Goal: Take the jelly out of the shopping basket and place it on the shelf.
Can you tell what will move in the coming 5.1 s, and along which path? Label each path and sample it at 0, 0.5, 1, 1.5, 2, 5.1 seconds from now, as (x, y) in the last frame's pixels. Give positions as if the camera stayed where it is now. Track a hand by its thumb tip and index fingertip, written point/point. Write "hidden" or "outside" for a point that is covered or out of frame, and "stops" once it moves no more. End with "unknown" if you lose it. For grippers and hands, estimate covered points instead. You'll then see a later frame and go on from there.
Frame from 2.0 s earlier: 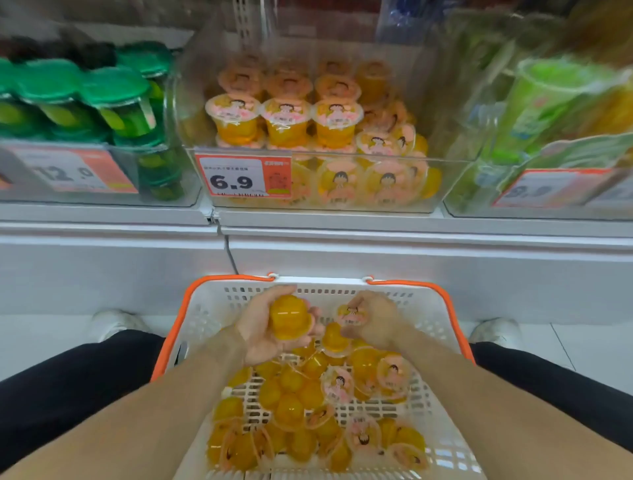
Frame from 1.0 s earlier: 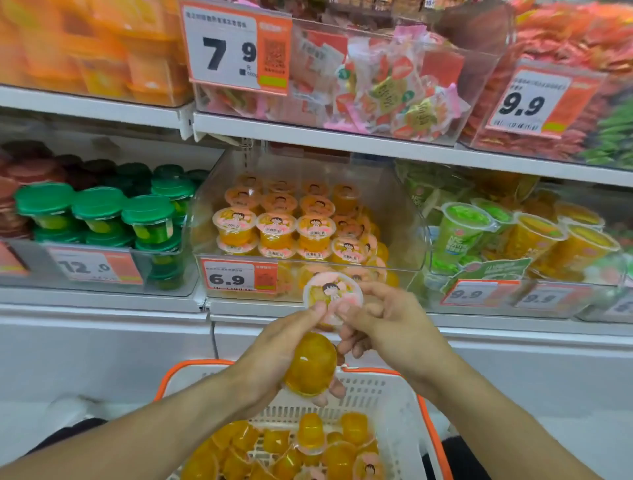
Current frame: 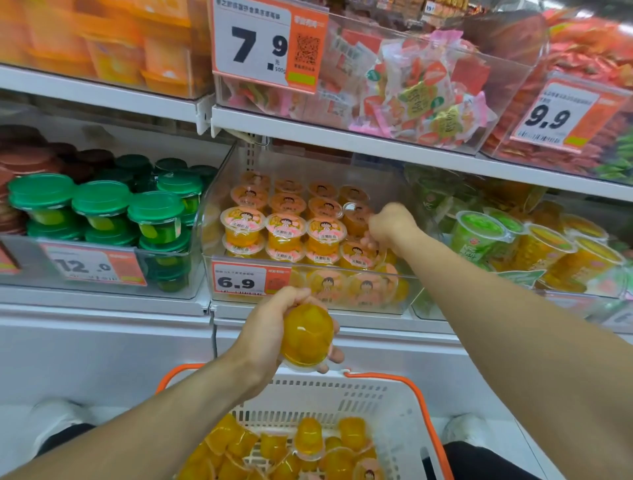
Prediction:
orange jelly cup: (308, 335) (325, 322) (333, 292) (350, 292) (368, 236) (368, 240)
left hand: (309, 290)/(331, 318) (323, 288)/(341, 298) (345, 304)/(326, 296) (352, 303)/(344, 311) (317, 296)/(320, 295) (319, 350)/(316, 366)
right hand: (368, 217)/(373, 226) (306, 345)/(320, 290) (349, 302)/(350, 292) (364, 295)/(369, 286) (386, 236)/(382, 239) (321, 340)/(318, 334)

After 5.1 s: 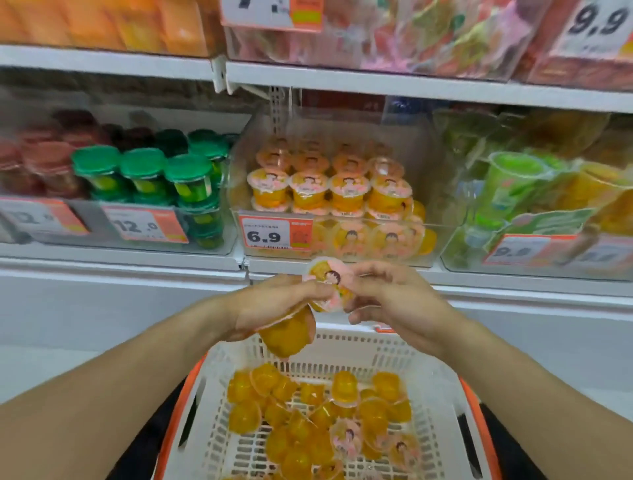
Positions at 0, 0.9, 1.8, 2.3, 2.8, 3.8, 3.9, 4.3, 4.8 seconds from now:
orange jelly cup: (329, 282) (257, 192) (257, 176) (270, 182) (270, 182) (259, 193) stops
orange jelly cup: (288, 332) (241, 221) (295, 175) (309, 191) (305, 197) stops
left hand: (339, 290)/(337, 306) (199, 180)/(226, 205) (270, 150)/(271, 144) (273, 208)/(278, 171) (271, 204)/(276, 172) (294, 365)/(287, 370) (276, 410)/(261, 421) outside/(272, 467) outside/(257, 478)
right hand: (342, 283)/(340, 279) (258, 178)/(262, 180) (304, 175)/(304, 160) (315, 187)/(296, 169) (306, 197)/(306, 179) (313, 295)/(312, 293) (313, 376)/(308, 370) outside (318, 465)/outside

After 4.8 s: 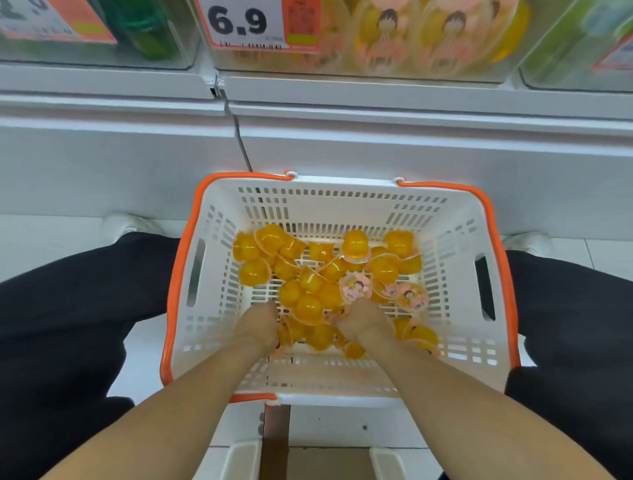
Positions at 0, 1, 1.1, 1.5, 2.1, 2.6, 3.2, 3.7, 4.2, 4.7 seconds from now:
orange jelly cup: hidden (392, 139) (412, 94) outside outside outside stops
orange jelly cup: hidden (369, 212) (361, 179) (354, 102) (386, 88) (384, 85) outside outside outside outside
left hand: (271, 327)/(272, 323) (374, 182)/(411, 171) (377, 120)/(421, 139) outside/(393, 22) (371, 46)/(403, 37) (365, 29)/(391, 33) outside (414, 27)/outside (407, 44)/(424, 34) (331, 213)/(329, 220)
right hand: (329, 313)/(350, 325) (427, 128)/(423, 113) (451, 84)/(453, 68) outside outside outside outside outside outside (384, 187)/(375, 178)

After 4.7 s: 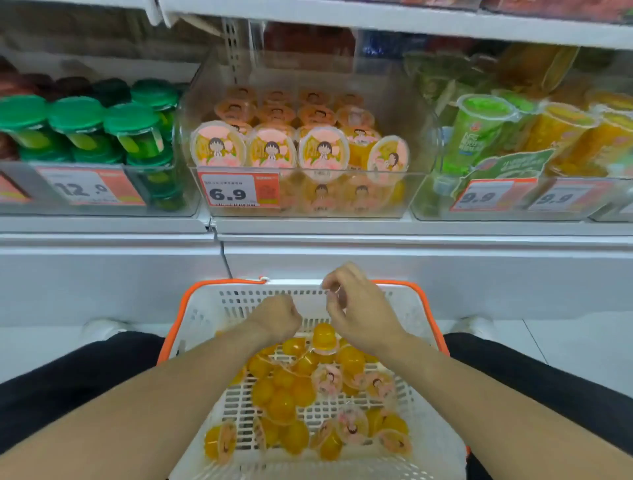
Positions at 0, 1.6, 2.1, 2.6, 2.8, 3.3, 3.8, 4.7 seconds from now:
orange jelly cup: hidden (320, 276) (343, 203) (336, 185) (336, 188) (323, 135) (243, 78) (236, 76)
orange jelly cup: hidden (274, 309) (315, 255) (296, 233) (294, 233) (283, 225) (253, 195) (228, 143)
left hand: (296, 311)/(295, 317) (317, 271)/(320, 280) (337, 196)/(352, 216) (308, 182)/(325, 194) (307, 180)/(321, 195) (286, 160)/(301, 192) (252, 177)/(261, 181) (202, 118)/(226, 123)
right hand: (330, 290)/(323, 284) (338, 265)/(332, 240) (355, 192)/(323, 187) (360, 209)/(343, 175) (356, 216)/(334, 177) (338, 159)/(349, 118) (245, 78)/(244, 64) (248, 121)/(233, 127)

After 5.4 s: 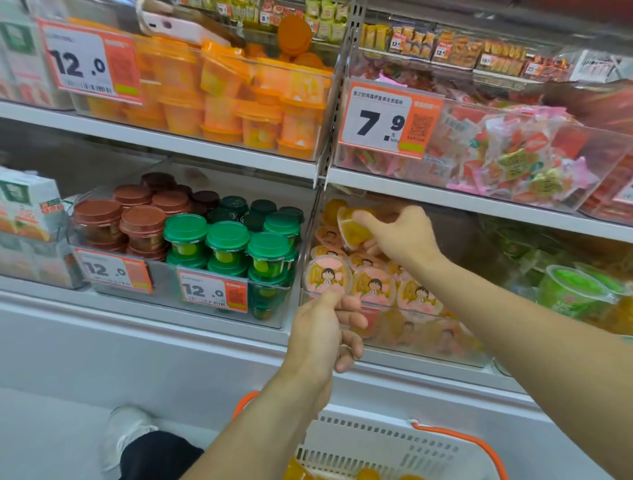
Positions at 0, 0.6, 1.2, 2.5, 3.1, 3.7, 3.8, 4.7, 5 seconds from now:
orange jelly cup: (355, 227) (333, 227) stops
orange jelly cup: hidden hidden hidden (379, 462) (394, 407) (385, 241) (364, 234) (332, 244) (332, 244)
orange jelly cup: hidden hidden hidden outside (341, 395) (330, 317) (324, 309) (347, 288) (390, 290)
left hand: (340, 294)/(359, 309) (354, 322)/(369, 334) outside outside (378, 411)/(384, 391) (338, 276)/(360, 295) (325, 283)/(350, 292) (332, 260)/(381, 281) (364, 264)/(406, 294)
right hand: (357, 211)/(368, 232) (349, 219)/(354, 218) outside (390, 479)/(382, 478) (434, 398)/(389, 394) (386, 241)/(401, 231) (359, 235)/(375, 221) (361, 318)/(361, 285) (404, 303)/(398, 281)

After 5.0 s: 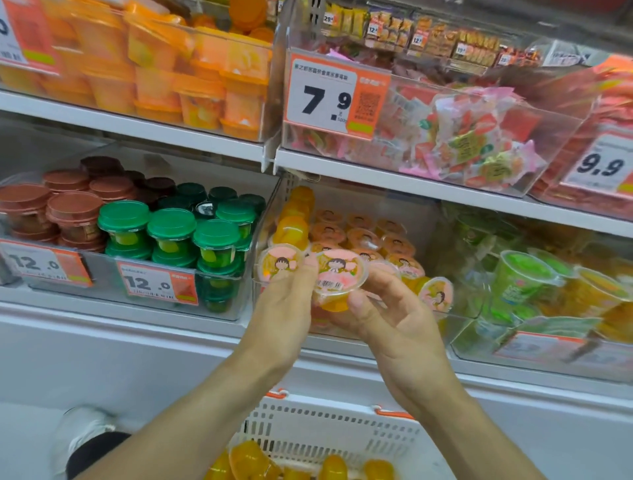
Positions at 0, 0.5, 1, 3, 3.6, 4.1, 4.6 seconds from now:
orange jelly cup: (337, 278) (362, 253) (330, 220) hidden hidden (337, 211) (337, 211)
orange jelly cup: hidden hidden hidden outside outside (394, 429) (427, 325)
orange jelly cup: hidden hidden hidden hidden outside (325, 469) (352, 404)
left hand: (310, 251)/(353, 282) (306, 254)/(326, 269) (314, 272)/(331, 303) unknown
right hand: (349, 291)/(349, 268) (372, 253)/(374, 240) (330, 225)/(342, 200) outside outside (375, 393)/(343, 393) (414, 327)/(430, 302)

